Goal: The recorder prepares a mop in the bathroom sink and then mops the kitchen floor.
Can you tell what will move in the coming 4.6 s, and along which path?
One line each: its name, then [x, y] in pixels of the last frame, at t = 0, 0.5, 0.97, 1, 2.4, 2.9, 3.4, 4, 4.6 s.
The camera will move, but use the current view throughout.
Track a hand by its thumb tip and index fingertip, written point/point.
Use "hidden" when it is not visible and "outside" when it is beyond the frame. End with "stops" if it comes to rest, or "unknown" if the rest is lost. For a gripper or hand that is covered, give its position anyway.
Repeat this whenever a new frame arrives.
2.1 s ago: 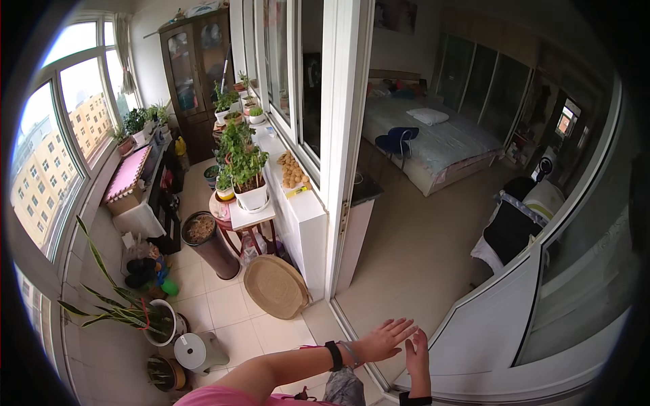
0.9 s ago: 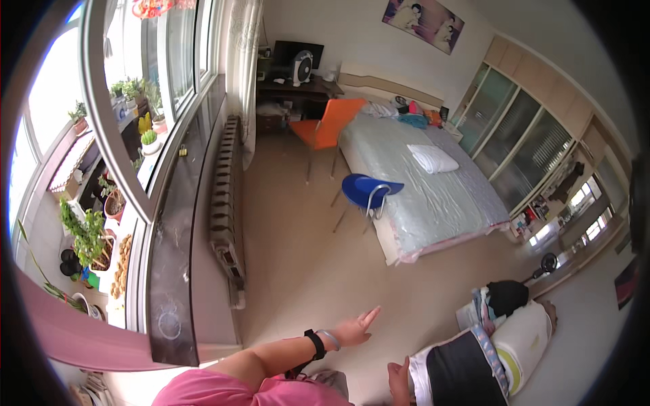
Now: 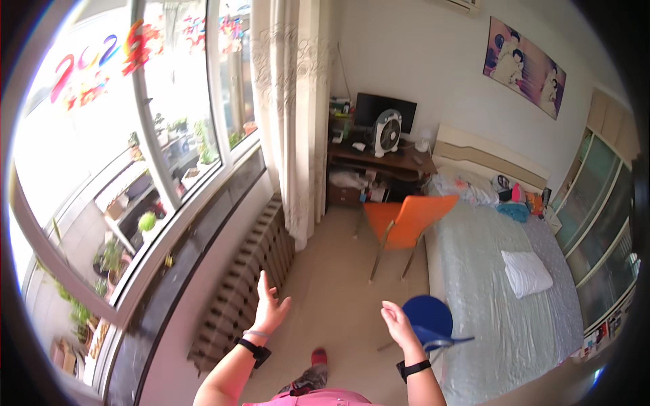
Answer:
cream rose-patterned curtain: [292, 112] [292, 112] [296, 89] [296, 88] [299, 90] [316, 77] [311, 91] [315, 99] [317, 85]
white-framed sliding window sash: [236, 76] [236, 76] [236, 76] [236, 76] [236, 76] [236, 76] [236, 76] [236, 76] [250, 81]
left hand: [289, 300]/[262, 273] [294, 178]/[265, 160] [304, 139]/[285, 131] [305, 138]/[285, 130] [309, 122]/[294, 118] [316, 114]/[302, 108] [317, 124]/[310, 119] [253, 160]/[241, 157] [233, 155]/[215, 156]
right hand: [383, 311]/[383, 304] [350, 194]/[362, 180] [345, 150]/[354, 145] [344, 149]/[352, 144] [303, 120]/[305, 123] [309, 114]/[309, 114] [307, 122]/[311, 119] [312, 137]/[319, 137] [261, 117]/[266, 109]

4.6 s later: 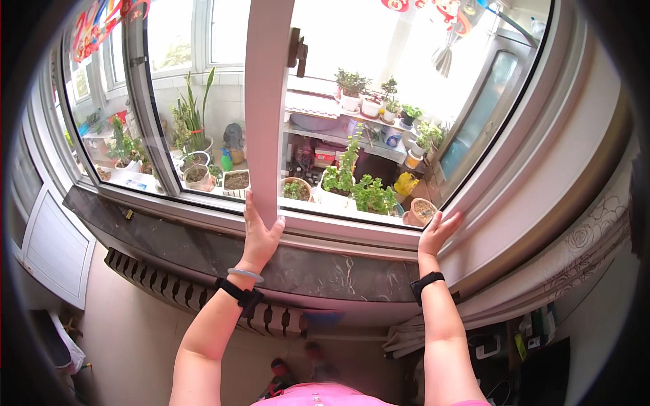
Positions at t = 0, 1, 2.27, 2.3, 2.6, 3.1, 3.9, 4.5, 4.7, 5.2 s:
white-framed sliding window sash: [396, 117] [364, 84] hidden hidden hidden hidden hidden hidden hidden hidden
left hand: [280, 219]/[248, 191] [294, 218]/[262, 194] [178, 348]/[157, 343] [173, 356]/[154, 352] outside outside unknown
right hand: [439, 213]/[461, 212] [418, 206]/[420, 198] [290, 173]/[292, 162] [282, 176]/[286, 163] [183, 219]/[194, 199] [76, 309]/[75, 305] unknown

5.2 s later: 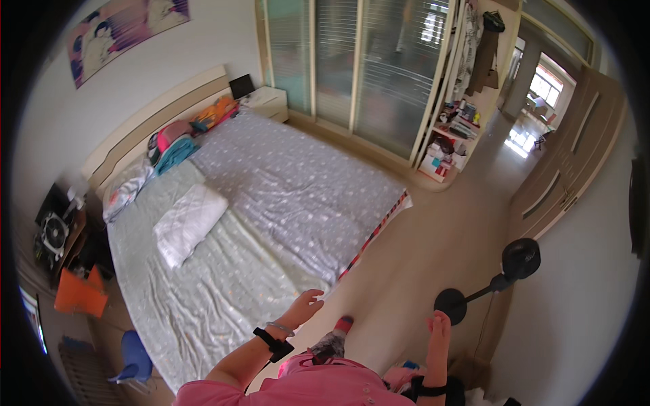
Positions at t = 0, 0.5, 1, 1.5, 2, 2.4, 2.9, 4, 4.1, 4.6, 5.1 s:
left hand: [323, 303]/[321, 294] [449, 205]/[449, 202] [467, 164]/[466, 165] [483, 141]/[482, 143] [508, 131]/[507, 132] [504, 119]/[504, 119] [500, 108]/[500, 108] [475, 81]/[474, 81] [476, 79]/[474, 79] [465, 70]/[463, 70] [450, 64]/[448, 65]
right hand: [440, 317]/[435, 312] [489, 229]/[484, 229] [503, 169]/[498, 171] [520, 159]/[517, 162] [532, 152]/[530, 156] [518, 123]/[517, 125] [515, 119]/[515, 123] [489, 86]/[489, 88] [488, 85]/[487, 87] [472, 72]/[470, 73] [460, 64]/[459, 65]

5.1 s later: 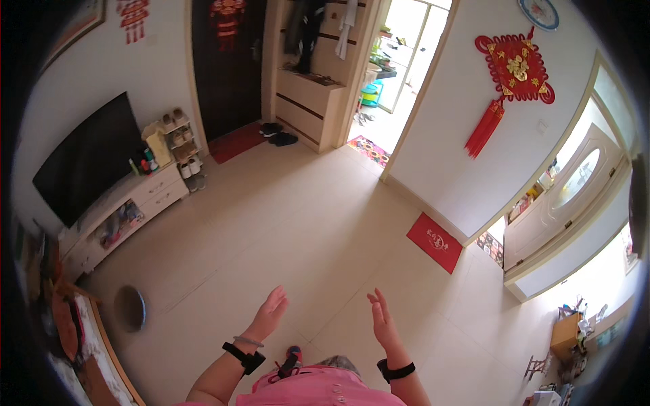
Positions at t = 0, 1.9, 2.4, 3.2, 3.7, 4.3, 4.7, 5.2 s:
left hand: [285, 302]/[281, 288] [376, 88]/[372, 84] [381, 79]/[377, 76] [379, 78]/[377, 76] [373, 77]/[371, 75] [387, 76]/[386, 75] [400, 79]/[400, 79] [415, 81]/[415, 81]
right hand: [376, 305]/[377, 292] [386, 95]/[393, 99] [393, 88]/[397, 92] [399, 86]/[400, 88] [400, 86]/[399, 87] [408, 87]/[409, 89] [423, 95]/[425, 98] [427, 87]/[427, 90]

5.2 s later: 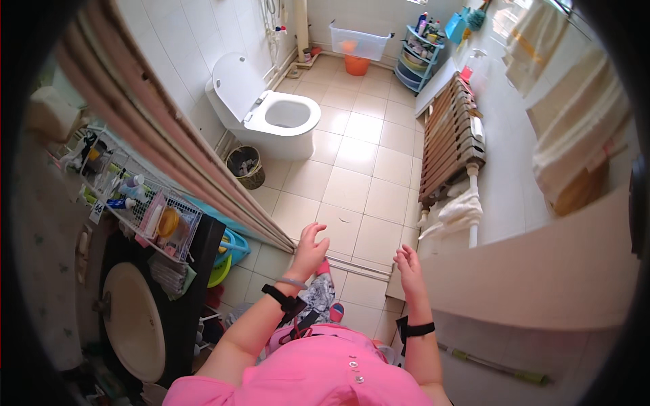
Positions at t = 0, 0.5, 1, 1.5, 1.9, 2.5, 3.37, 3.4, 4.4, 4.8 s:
flat mop with steel and coral handle: hidden [154, 169] [154, 169] [154, 169] [144, 176] [168, 165] [299, 174] [306, 179] [306, 402] outside
left hand: [328, 239]/[326, 226] [350, 142]/[344, 140] [289, 123]/[282, 123] [198, 157]/[191, 161] [154, 168]/[147, 178] [170, 157]/[169, 163] [299, 156]/[292, 157] [304, 161]/[298, 162] outside outside
right hand: [401, 255]/[403, 246] [378, 149]/[377, 148] [361, 100]/[358, 101] [310, 90]/[309, 95] [281, 85]/[284, 90] [276, 89]/[279, 94] [301, 130]/[297, 137] [302, 134]/[298, 142] [308, 347]/[280, 354] [269, 381]/[256, 379]

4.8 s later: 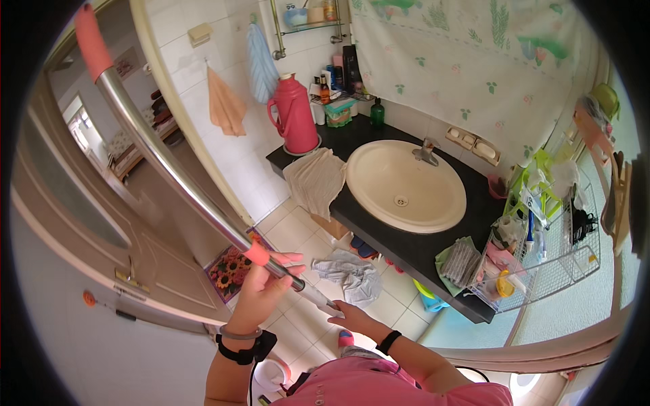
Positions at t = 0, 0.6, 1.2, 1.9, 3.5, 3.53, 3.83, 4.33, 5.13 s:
flat mop with steel and coral handle: [289, 278] [282, 237] [265, 247] [308, 205] [324, 196] [324, 195] [321, 196] [320, 196] [315, 197]
white cloth with green floral print: [462, 61] [462, 61] [462, 61] [462, 61] [462, 61] [462, 61] [429, 67] [432, 69] [433, 70]
left hand: [290, 279]/[290, 260] [260, 197]/[250, 186] [239, 231]/[241, 223] [258, 205]/[253, 203] [285, 185]/[277, 186] stops
right hand: [329, 321]/[332, 304] [317, 281]/[327, 272] [274, 258]/[284, 252] [354, 180]/[360, 183] [362, 91]/[367, 84] [357, 88]/[362, 80] [360, 83]/[366, 73] [378, 75]/[377, 71] [374, 80]/[383, 71]

